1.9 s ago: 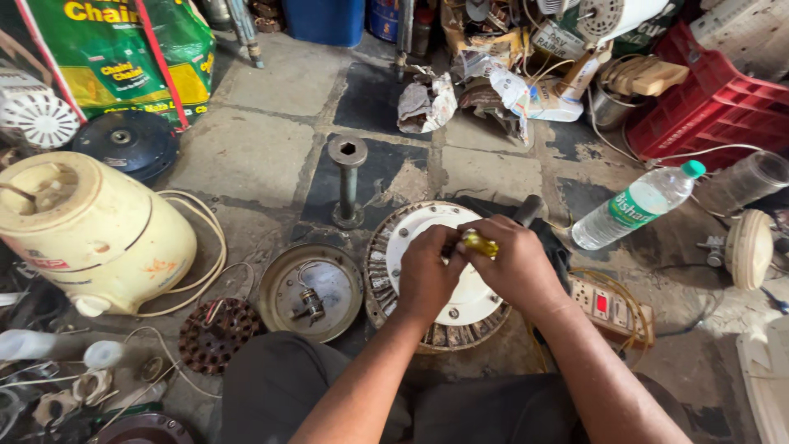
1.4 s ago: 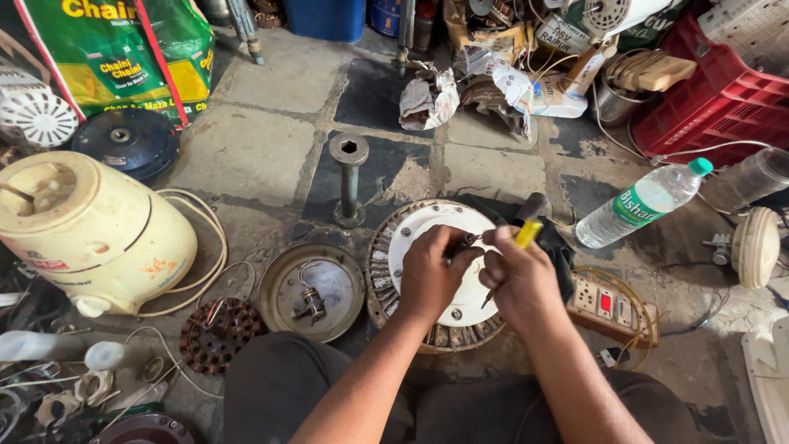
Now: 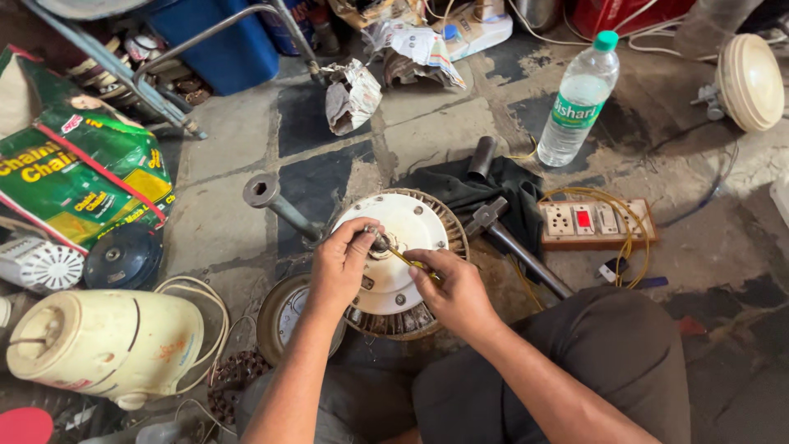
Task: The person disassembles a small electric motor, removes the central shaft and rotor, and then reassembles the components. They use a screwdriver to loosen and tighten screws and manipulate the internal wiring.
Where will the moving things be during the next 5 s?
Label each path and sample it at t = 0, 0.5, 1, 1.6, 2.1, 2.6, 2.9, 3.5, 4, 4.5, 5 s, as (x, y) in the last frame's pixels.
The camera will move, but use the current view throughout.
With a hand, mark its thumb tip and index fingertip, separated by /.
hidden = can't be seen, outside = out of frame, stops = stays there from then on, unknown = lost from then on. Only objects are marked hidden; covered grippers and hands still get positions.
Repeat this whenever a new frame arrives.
yellow-handled screwdriver: (417, 265) (390, 282) (402, 286) (409, 257) (413, 239) (411, 235) (427, 240) (404, 280) (404, 267) (395, 266) (389, 264)
right hand: (415, 272)/(411, 257) (398, 267)/(380, 266) (406, 256)/(395, 263) (404, 266)/(404, 259) (395, 233)/(394, 237) (393, 229)/(391, 229) (413, 223)/(410, 221) (404, 286)/(400, 271) (411, 268)/(402, 262) (403, 260)/(391, 258) (392, 266)/(381, 275)

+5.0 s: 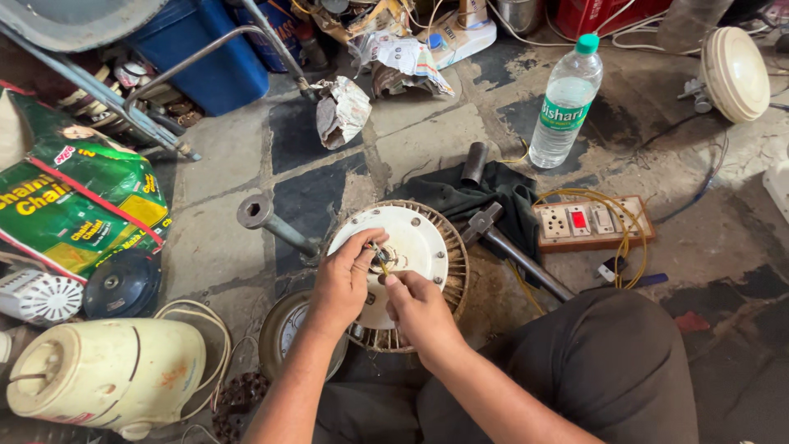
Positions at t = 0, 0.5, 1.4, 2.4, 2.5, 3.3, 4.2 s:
yellow-handled screwdriver: (388, 276) (391, 294) (396, 298) (421, 259) (417, 252) (429, 250) (435, 231)
left hand: (371, 248)/(378, 233) (373, 248)/(373, 239) (378, 248)/(370, 238) (382, 253)/(374, 237) (381, 254)/(376, 238) (384, 255)/(375, 238) (391, 235)/(386, 222)
right hand: (391, 278)/(381, 288) (393, 277)/(380, 283) (395, 269)/(378, 282) (405, 262)/(418, 264) (401, 259)/(407, 243) (399, 239)/(401, 241) (414, 236)/(420, 233)

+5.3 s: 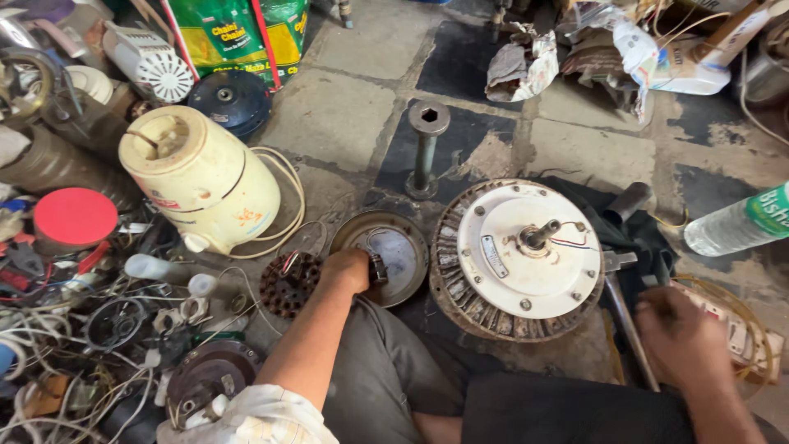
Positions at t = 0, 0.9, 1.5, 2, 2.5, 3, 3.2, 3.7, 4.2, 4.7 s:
yellow-handled screwdriver: hidden (613, 347) (627, 323) (624, 324) (626, 324) (541, 327) (497, 348) (565, 407) (572, 376) (562, 370)
cylindrical capacitor with bracket and white wires: (376, 269) (379, 228) (352, 250) (369, 265) (390, 256) (442, 299) (449, 316) (568, 366) (572, 344) (561, 339)
left hand: (361, 276)/(363, 267) (363, 233)/(371, 230) (365, 266)/(374, 255) (379, 276)/(384, 272) (375, 255)/(385, 250) (415, 289)/(410, 281) (421, 313)/(419, 307) (453, 342)/(456, 325) (359, 266)/(358, 260) (328, 220)/(326, 210)
right hand: (649, 311)/(655, 299) (605, 353)/(600, 338) (613, 331)/(615, 320) (613, 331)/(614, 317) (614, 329)/(615, 313) (512, 327)/(505, 296) (475, 315)/(463, 287) (580, 349)/(569, 341) (600, 330)/(582, 322) (584, 326)/(571, 317)

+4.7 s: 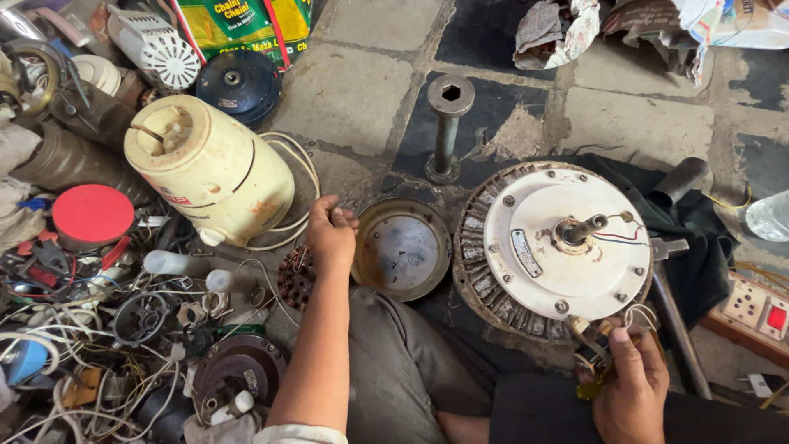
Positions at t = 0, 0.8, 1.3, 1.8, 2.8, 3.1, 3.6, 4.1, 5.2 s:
yellow-handled screwdriver: (594, 377) (596, 369) (595, 373) (599, 373) (608, 365) (613, 379) (614, 379) (611, 369) hidden
cylindrical capacitor with bracket and white wires: (595, 347) (590, 346) (583, 355) (579, 360) (610, 320) (602, 338) (590, 339) (575, 323) (619, 271)
left hand: (339, 209)/(337, 199) (377, 256)/(374, 248) (399, 275)/(387, 264) (383, 240)/(379, 236) (531, 296)/(538, 283) (576, 327)/(575, 320) (565, 328)/(560, 323) (551, 315)/(549, 293) (609, 231)/(603, 214)
right hand: (622, 330)/(606, 319) (610, 327)/(602, 324) (603, 332)/(593, 326) (596, 342)/(592, 332) (653, 320)/(614, 322) (647, 335)/(621, 341) (622, 333)/(602, 314) (603, 319)/(583, 298) (599, 278)/(640, 263)

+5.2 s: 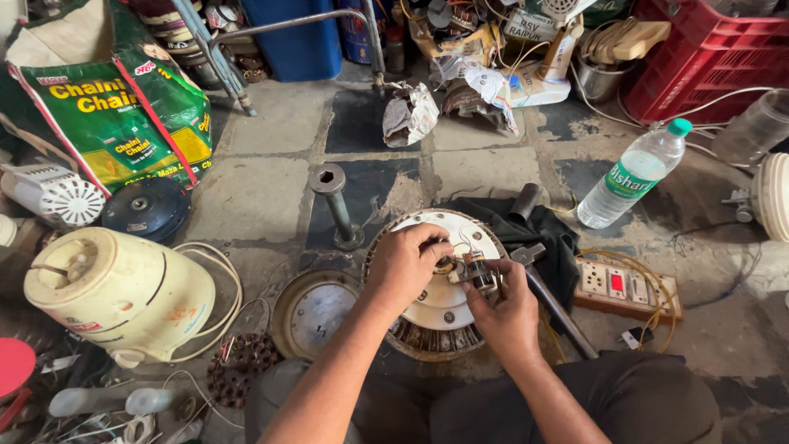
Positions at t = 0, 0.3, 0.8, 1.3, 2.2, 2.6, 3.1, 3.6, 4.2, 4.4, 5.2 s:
yellow-handled screwdriver: hidden hidden hidden hidden hidden hidden hidden hidden hidden (481, 263) (478, 294)
cylindrical capacitor with bracket and white wires: (480, 275) (476, 270) (467, 258) (466, 257) (457, 246) (469, 253) (441, 288) (429, 263) stops
left hand: (451, 245)/(446, 236) (448, 246)/(449, 233) (448, 241)/(449, 226) (444, 247)/(443, 234) (438, 249)/(440, 234) (435, 264)/(426, 236) (454, 309)/(426, 271) (440, 280)/(416, 235) (440, 281)/(419, 237) stops
right hand: (468, 285)/(491, 264) (463, 276)/(482, 251) (459, 275)/(478, 251) (456, 271)/(474, 246) (446, 263)/(466, 240) (461, 271)/(478, 247) (464, 295)/(467, 279) (454, 264)/(459, 248) (450, 263)/(460, 261) (450, 262)/(452, 265) (475, 302)/(476, 283)

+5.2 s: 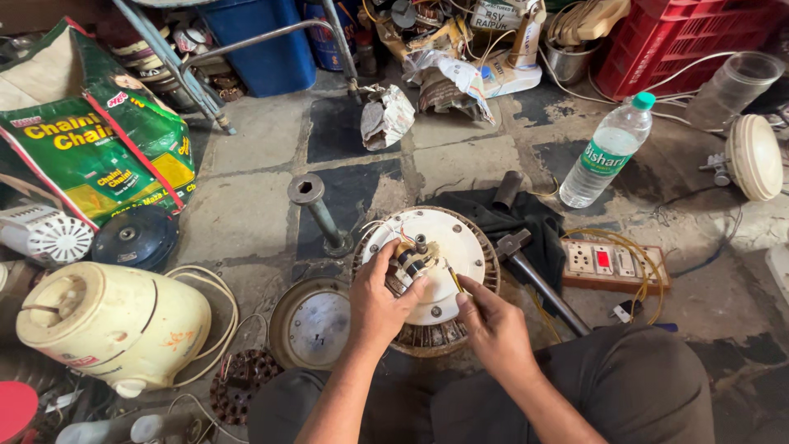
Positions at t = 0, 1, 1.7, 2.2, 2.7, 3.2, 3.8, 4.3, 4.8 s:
right hand: (459, 300)/(459, 281) (447, 304)/(447, 273) (456, 295)/(453, 281) (456, 282)/(446, 291) (456, 284)/(446, 289) (453, 293)/(458, 278) (449, 299)/(454, 281) stops

